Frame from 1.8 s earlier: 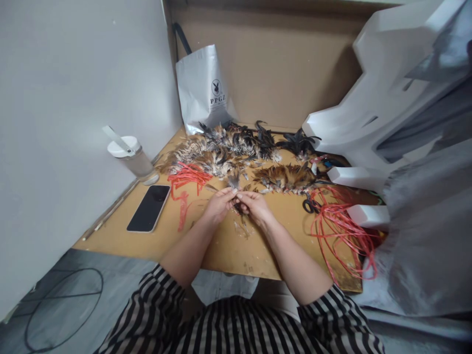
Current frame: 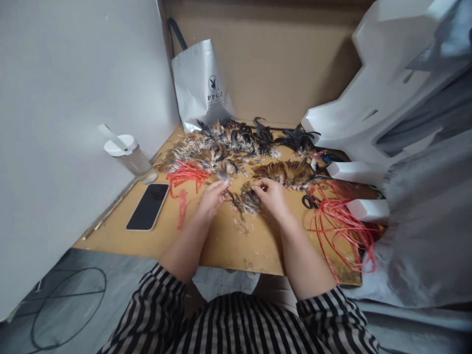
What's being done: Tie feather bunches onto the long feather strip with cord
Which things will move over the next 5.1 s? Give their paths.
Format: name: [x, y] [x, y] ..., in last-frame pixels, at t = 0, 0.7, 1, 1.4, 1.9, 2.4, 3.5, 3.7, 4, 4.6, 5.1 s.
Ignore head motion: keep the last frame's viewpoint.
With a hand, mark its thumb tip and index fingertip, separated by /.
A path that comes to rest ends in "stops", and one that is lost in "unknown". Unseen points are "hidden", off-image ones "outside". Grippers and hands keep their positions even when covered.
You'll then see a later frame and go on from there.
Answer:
small grey-brown feather bunch: [223, 176] [218, 175] [218, 175] [219, 175] [228, 178] [237, 183] [234, 181] [237, 182] stops
single brown feather: [240, 225] [240, 225] [240, 225] [240, 219] [242, 188] [243, 185] [244, 188] hidden hidden hidden hidden
left hand: [229, 184]/[229, 183] [220, 180]/[220, 179] [220, 180]/[220, 179] [223, 181]/[223, 180] [232, 188]/[232, 186] [239, 195]/[242, 192] [238, 190]/[238, 190] [240, 193]/[240, 192] stops
right hand: [254, 188]/[254, 190] [250, 208]/[248, 204] [248, 216]/[251, 217] [248, 221]/[247, 225] [246, 186]/[247, 188] [245, 188]/[245, 189] [248, 191]/[247, 192] [245, 189]/[245, 192] [241, 196]/[242, 195] [244, 193]/[243, 194] [245, 190]/[247, 193]

